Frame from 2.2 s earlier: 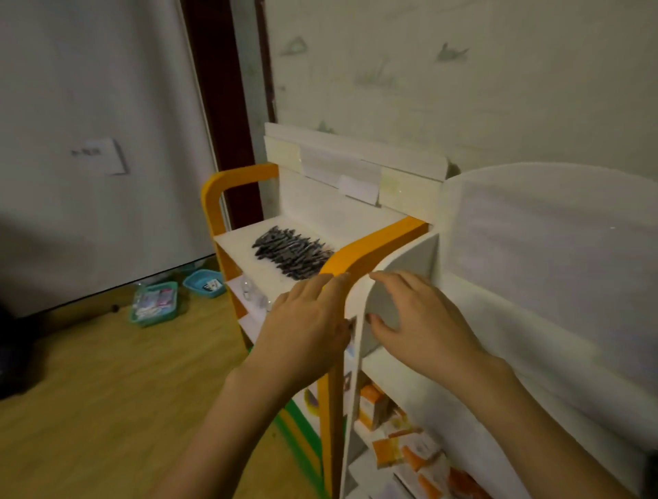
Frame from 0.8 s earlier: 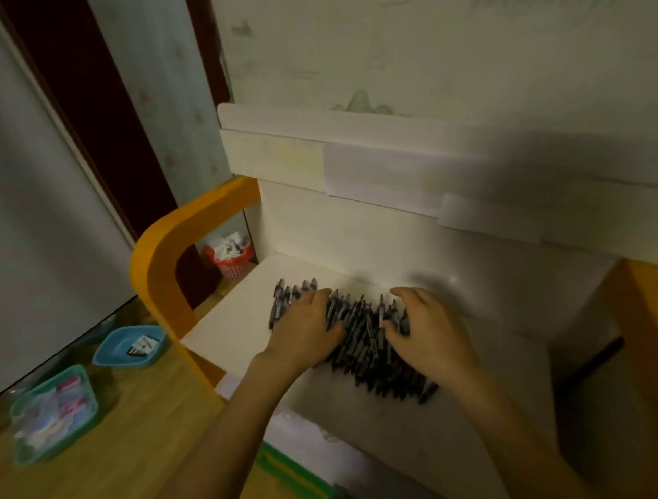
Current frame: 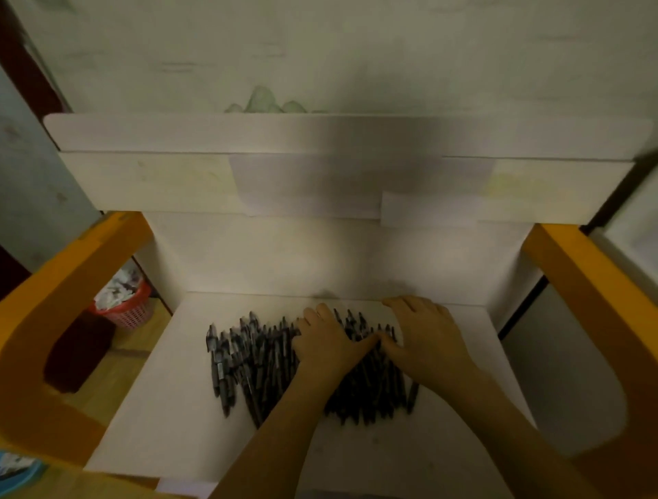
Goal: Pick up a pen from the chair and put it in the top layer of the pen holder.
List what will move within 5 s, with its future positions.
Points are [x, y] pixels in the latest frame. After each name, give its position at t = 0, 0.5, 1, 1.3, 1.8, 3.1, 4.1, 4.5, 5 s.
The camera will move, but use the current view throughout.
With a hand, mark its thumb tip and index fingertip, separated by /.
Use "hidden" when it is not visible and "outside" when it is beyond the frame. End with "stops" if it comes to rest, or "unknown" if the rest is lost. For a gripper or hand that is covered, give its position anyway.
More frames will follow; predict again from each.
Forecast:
bunch of black pens: hidden hidden [333, 334] [328, 334] [326, 335] [327, 331] [313, 318] [327, 297] [518, 256]
left hand: [381, 335]/[321, 312] [364, 357]/[321, 321] [342, 358]/[317, 330] [343, 355]/[318, 331] [342, 363]/[321, 340] [335, 343]/[323, 332] [324, 331]/[319, 316] [337, 310]/[330, 300] [530, 273]/[528, 264]
right hand: [379, 329]/[385, 297] [383, 327]/[385, 298] [386, 329]/[385, 302] [386, 331]/[383, 306] [379, 332]/[377, 310] [376, 332]/[375, 312] [378, 322]/[378, 293] [404, 303]/[409, 267] outside

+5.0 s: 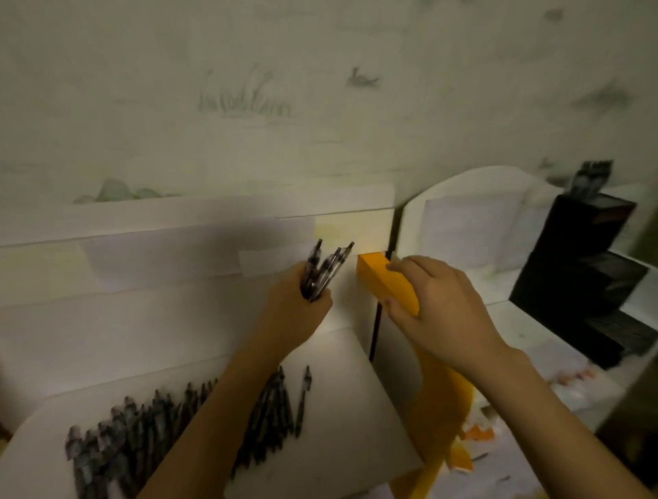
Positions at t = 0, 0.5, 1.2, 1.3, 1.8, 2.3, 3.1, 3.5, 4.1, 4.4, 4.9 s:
bunch of black pens: [319, 278] [519, 256] outside outside [648, 189] [633, 187] [602, 180] [607, 177] [613, 178] [613, 178] [608, 181]
black gel pen: hidden hidden hidden hidden hidden [645, 180] [623, 168] [610, 176] [609, 177] [599, 181] hidden
left hand: [329, 288]/[325, 282] [521, 272]/[516, 271] outside [657, 221]/outside [650, 200]/[653, 194] [639, 197]/[637, 188] [604, 190]/[612, 182] [606, 189]/[621, 179] [613, 189]/[626, 180] stops
right hand: [392, 296]/[394, 263] [635, 302]/[631, 266] outside outside outside [654, 174]/[646, 176] [625, 159]/[628, 158] [608, 169]/[611, 167] [609, 168]/[610, 168] [601, 173]/[598, 172] [625, 177]/[627, 175]

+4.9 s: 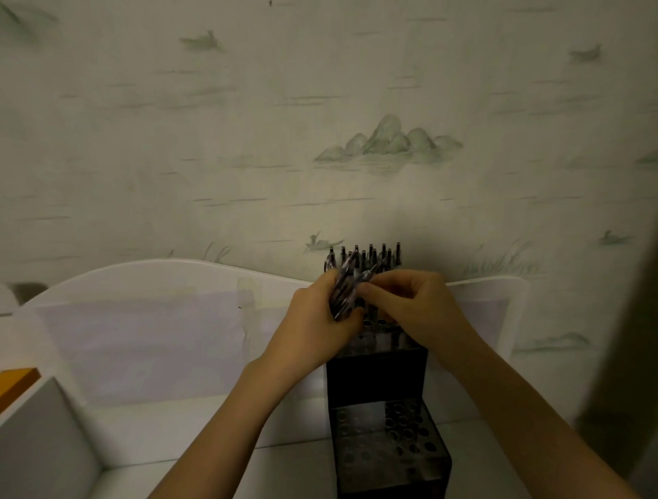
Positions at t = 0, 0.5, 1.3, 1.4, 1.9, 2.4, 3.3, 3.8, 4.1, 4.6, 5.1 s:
bunch of black pens: [343, 291] [325, 288] [314, 283] [314, 283] [312, 290] [303, 306] [272, 317] [272, 315] [274, 317] [288, 323] hidden
black gel pen: [358, 286] [377, 268] [401, 277] [401, 277] hidden hidden hidden hidden hidden hidden hidden
black gel pen: hidden hidden hidden hidden hidden [309, 287] [343, 269] [337, 282] [335, 286] hidden hidden
black gel pen: hidden hidden hidden hidden hidden hidden hidden hidden hidden [290, 320] [324, 291]
left hand: [360, 309]/[361, 295] [346, 307]/[334, 300] [335, 306]/[319, 301] [335, 306]/[319, 301] [328, 313]/[314, 308] [318, 321]/[318, 301] [293, 325]/[281, 326] [294, 325]/[281, 322] [297, 326]/[284, 322] [310, 337]/[299, 330] [304, 338]/[296, 334]
right hand: [359, 287]/[360, 286] [399, 245]/[394, 246] [401, 265]/[404, 261] [397, 270]/[402, 266] [351, 275]/[351, 263] [308, 281]/[304, 279] [344, 250]/[346, 246] [333, 268]/[336, 260] [332, 274]/[339, 263] [283, 330]/[284, 323] [353, 265]/[351, 264]

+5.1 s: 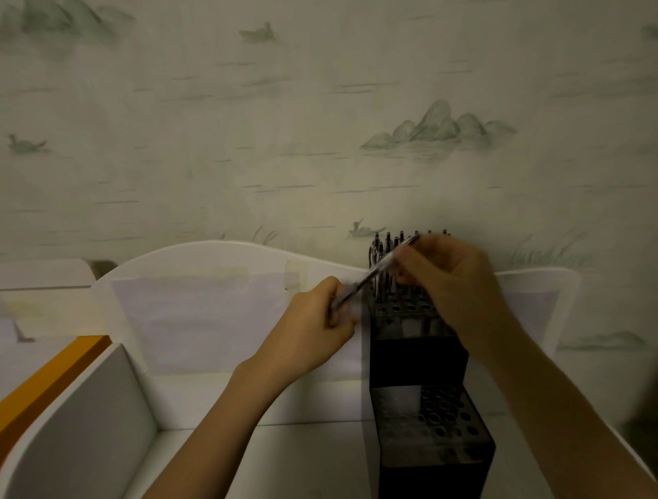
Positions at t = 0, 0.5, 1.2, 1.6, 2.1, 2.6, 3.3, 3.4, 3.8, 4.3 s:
black gel pen: [374, 272] [415, 255] [396, 268] [394, 273] hidden hidden hidden hidden hidden hidden
black gel pen: hidden [295, 378] [317, 353] [333, 295] [361, 306] [440, 250] [415, 270] [414, 269] [415, 273] hidden
left hand: [350, 318]/[344, 313] [339, 332]/[344, 317] [328, 321]/[326, 307] [338, 297]/[352, 287] [374, 318]/[376, 299] [360, 324]/[361, 301] [358, 323]/[356, 290] [360, 322]/[358, 291] [367, 325]/[365, 292] [324, 389]/[315, 345]
right hand: [404, 247]/[401, 247] [425, 231]/[429, 227] [389, 257]/[395, 253] [399, 263]/[408, 248] [376, 301]/[373, 294] [452, 215]/[451, 213] [409, 246]/[417, 241] [406, 245]/[414, 244] [409, 262]/[420, 245] [340, 384]/[338, 320]

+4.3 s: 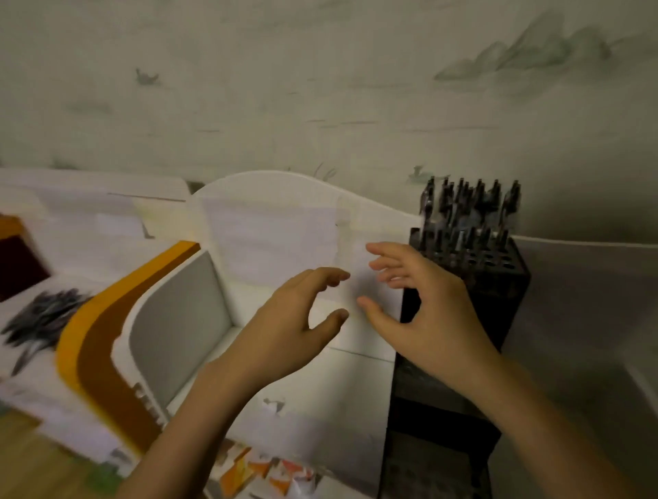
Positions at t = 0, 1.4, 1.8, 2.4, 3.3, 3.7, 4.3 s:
left hand: [348, 307]/[349, 270] outside outside [37, 344]/[25, 337] [43, 302]/[35, 299] [49, 313]/[44, 304] [51, 317]/[36, 312]
right hand: [358, 303]/[369, 248] outside [8, 290]/[18, 264] [45, 292]/[59, 271] [45, 292]/[59, 271] [48, 292]/[62, 272] [50, 291]/[63, 272]

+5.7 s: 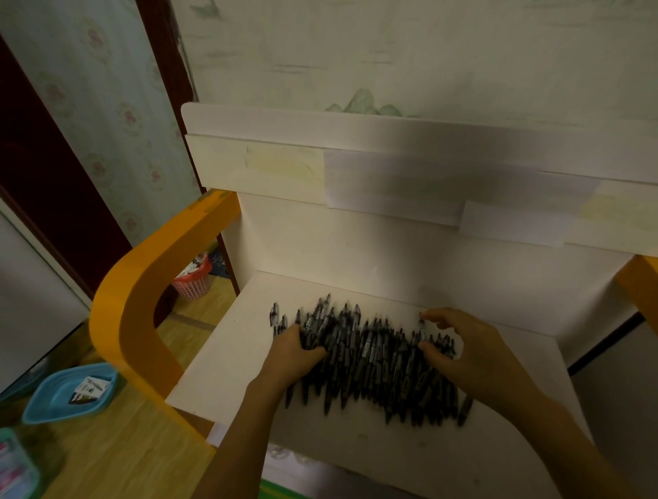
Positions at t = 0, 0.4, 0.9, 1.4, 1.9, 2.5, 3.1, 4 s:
bunch of black pens: [311, 333] [308, 334] [306, 331] [306, 328] [305, 327] [304, 325] [300, 319] [306, 317]
left hand: [322, 347]/[312, 338] [317, 349]/[310, 352] [314, 346]/[307, 351] [315, 327]/[305, 354] [314, 326]/[306, 358] [311, 328]/[307, 344] [311, 320]/[310, 329] [309, 320]/[310, 337]
right hand: [421, 345]/[421, 315] [418, 344]/[417, 316] [417, 344]/[417, 316] [417, 344]/[418, 318] [418, 343]/[418, 317] [416, 342]/[415, 317] [412, 340]/[411, 315] [408, 354]/[409, 330]

